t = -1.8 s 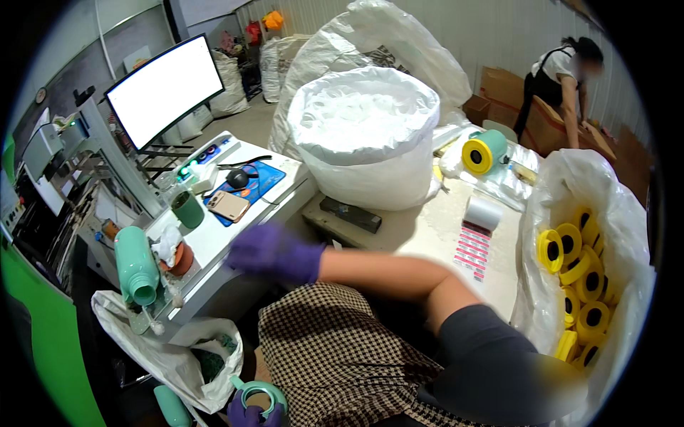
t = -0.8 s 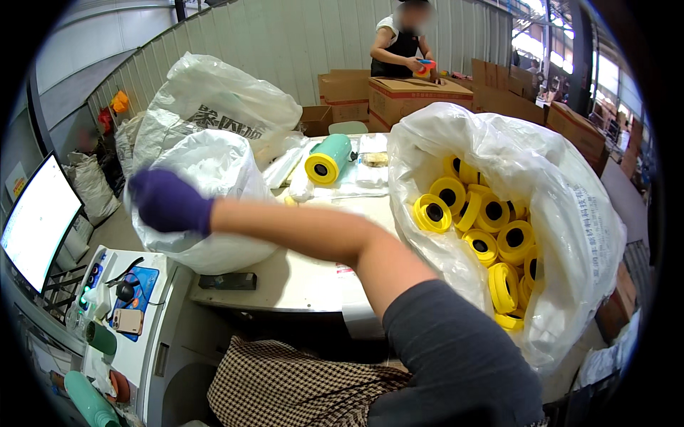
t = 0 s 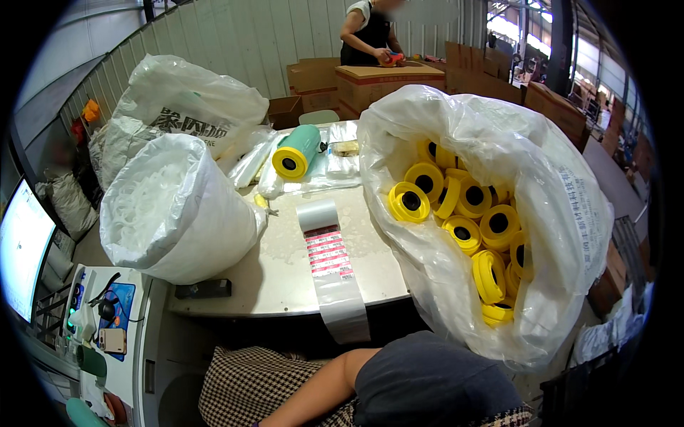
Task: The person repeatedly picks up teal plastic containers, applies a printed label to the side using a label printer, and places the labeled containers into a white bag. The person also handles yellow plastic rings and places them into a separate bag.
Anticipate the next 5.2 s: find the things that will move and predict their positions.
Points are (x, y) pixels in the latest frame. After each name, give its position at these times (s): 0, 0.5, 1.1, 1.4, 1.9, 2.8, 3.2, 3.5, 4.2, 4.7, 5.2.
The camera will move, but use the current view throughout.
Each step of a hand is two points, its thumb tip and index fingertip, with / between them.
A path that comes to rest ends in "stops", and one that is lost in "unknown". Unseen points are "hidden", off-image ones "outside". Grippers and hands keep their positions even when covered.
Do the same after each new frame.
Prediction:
teal plastic jug with handle: hidden hidden outside (244, 419) (246, 422) outside hidden hidden hidden outside outside
teal plastic jug with handle: (83, 414) (83, 414) (83, 414) (83, 414) (83, 414) (83, 414) outside outside outside outside outside
small red and white label: hidden hidden hidden (347, 269) (333, 264) (198, 406) hidden hidden hidden hidden hidden
right hand: outside outside (287, 404)/(271, 405) (346, 272)/(344, 260) (337, 265)/(340, 261) (182, 381)/(163, 352) outside outside (274, 408)/(253, 397) outside (332, 207)/(327, 205)

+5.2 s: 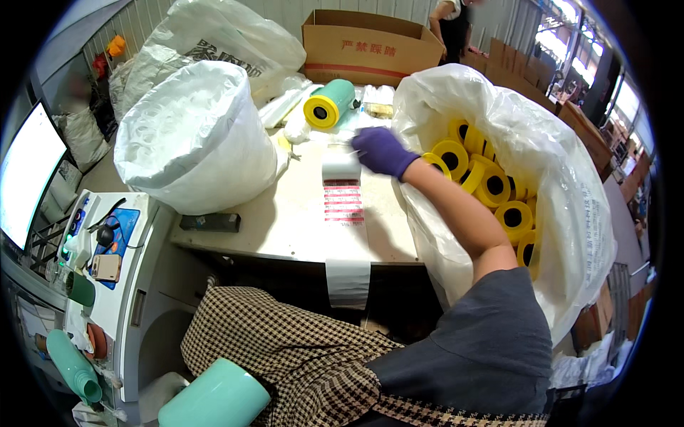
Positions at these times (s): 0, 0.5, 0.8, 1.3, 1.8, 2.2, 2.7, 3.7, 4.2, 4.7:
teal plastic jug with handle: (217, 399) (224, 369) (245, 352) (204, 375) (243, 366) (224, 324) (347, 20) hidden hidden hidden
yellow plastic base with black center: (434, 165) (440, 168) (287, 201) (206, 316) (287, 313) (270, 267) (342, 59) hidden hidden hidden
left hand: outside (207, 421)/(185, 414) (198, 411)/(196, 393) outside/(193, 417) (202, 413)/(188, 405) (171, 382)/(166, 365) (259, 356)/(241, 341) outside (198, 379)/(188, 373) (192, 390)/(184, 383)
right hand: (360, 160)/(356, 157) (433, 155)/(435, 143) (301, 193)/(300, 162) (231, 318)/(206, 296) (272, 261)/(243, 245) (305, 285)/(270, 246) (346, 70)/(343, 54) (273, 302)/(262, 297) (239, 335)/(235, 332) (233, 358)/(234, 356)

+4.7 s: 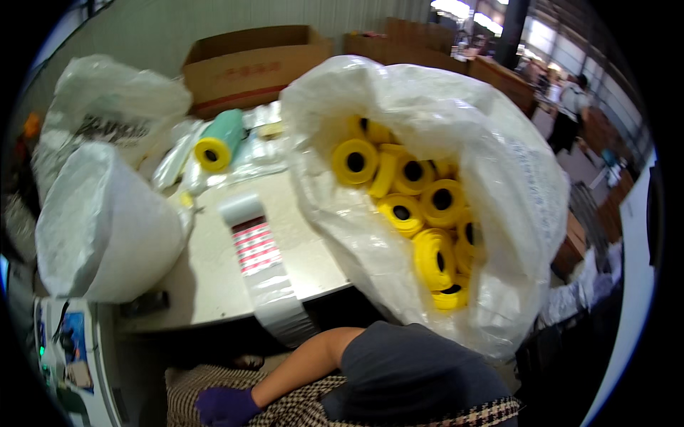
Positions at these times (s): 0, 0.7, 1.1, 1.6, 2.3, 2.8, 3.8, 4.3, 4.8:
right hand: (214, 424)/(215, 422) outside/(180, 424) outside outside (246, 419)/(228, 420) unknown

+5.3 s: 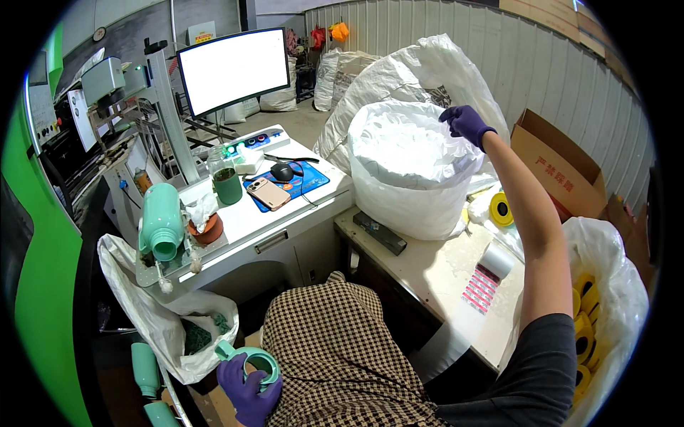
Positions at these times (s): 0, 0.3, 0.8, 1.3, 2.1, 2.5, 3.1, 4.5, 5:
teal plastic jug with handle: (161, 220) (161, 220) (161, 220) (161, 220) (161, 220) (161, 220) (161, 220) (161, 246) (339, 363)
teal plastic jug with handle: (251, 370) (244, 370) (240, 362) (238, 367) (253, 359) (302, 342) (306, 343) (127, 365) (158, 225)
small red and white label: hidden hidden hidden hidden hidden (467, 294) (455, 284) hidden hidden
translucent white plastic ring: (445, 127) (405, 146) (251, 376) hidden hidden hidden hidden hidden hidden
left hand: (278, 379)/(263, 379) (271, 380)/(247, 368) (272, 373)/(222, 352) (278, 375)/(256, 350) (280, 372)/(269, 350) (311, 401)/(321, 398) (297, 387)/(328, 390) (162, 415)/(137, 418) (184, 251)/(159, 237)
right hand: (451, 127)/(436, 120) (402, 137)/(406, 142) (274, 390)/(257, 381) (281, 376)/(272, 374) (287, 393)/(274, 383) (469, 294)/(473, 287) (462, 286)/(463, 286) (187, 275)/(178, 270) (400, 363)/(398, 343)

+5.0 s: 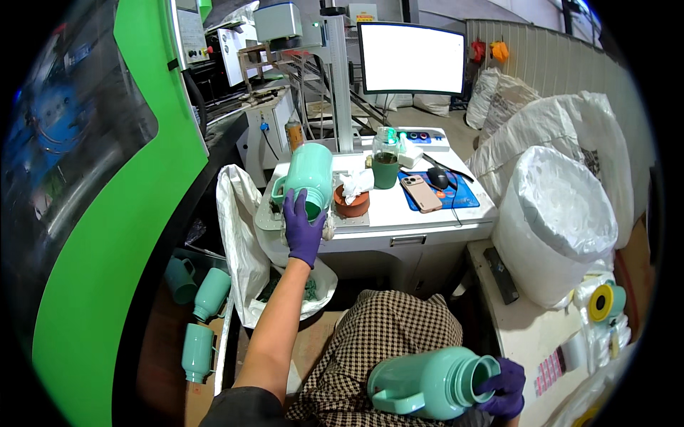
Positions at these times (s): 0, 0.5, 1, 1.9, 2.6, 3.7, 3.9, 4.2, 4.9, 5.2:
teal plastic jug with handle: (430, 384) (406, 384) (414, 384) (411, 336) (435, 349) (434, 359) (443, 346) (535, 332) hidden (635, 267)
yellow plastic base with black center: hidden hidden hidden hidden (490, 343) (478, 359) (474, 379) (479, 368) hidden (623, 271)
small red and white label: hidden hidden hidden (427, 371) (448, 384) (452, 379) hidden hidden hidden hidden
left hand: (323, 213)/(304, 190) (312, 211)/(282, 183) (366, 372)/(386, 324) (338, 316)/(349, 307) (336, 335)/(347, 327) (356, 367)/(347, 327) (337, 329)/(360, 329) (356, 348)/(364, 338) (366, 349)/(369, 344) (280, 346)/(281, 339)
right hand: (468, 407)/(477, 388) (416, 407)/(422, 381) (423, 388)/(437, 351) unknown

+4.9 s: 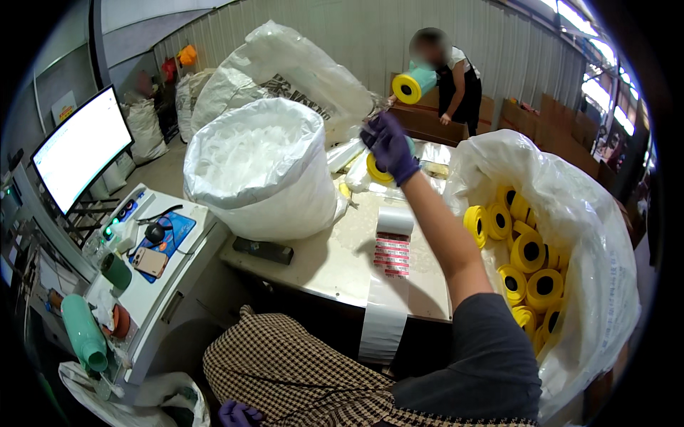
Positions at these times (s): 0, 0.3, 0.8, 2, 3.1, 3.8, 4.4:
teal plastic jug with handle: (419, 81) (357, 124) hidden hidden hidden hidden hidden
teal plastic jug with handle: outside outside outside (219, 401) outside outside outside
yellow plastic base with black center: (406, 89) (324, 153) hidden hidden hidden hidden hidden
left hand: (235, 408)/(234, 402) outside outside (251, 416)/(213, 400) (281, 404)/(274, 384) (259, 417)/(242, 400) outside
right hand: (386, 115)/(378, 115) (286, 310)/(269, 298) (294, 353)/(278, 344) outside (300, 413)/(289, 404) outside (223, 180)/(215, 169)

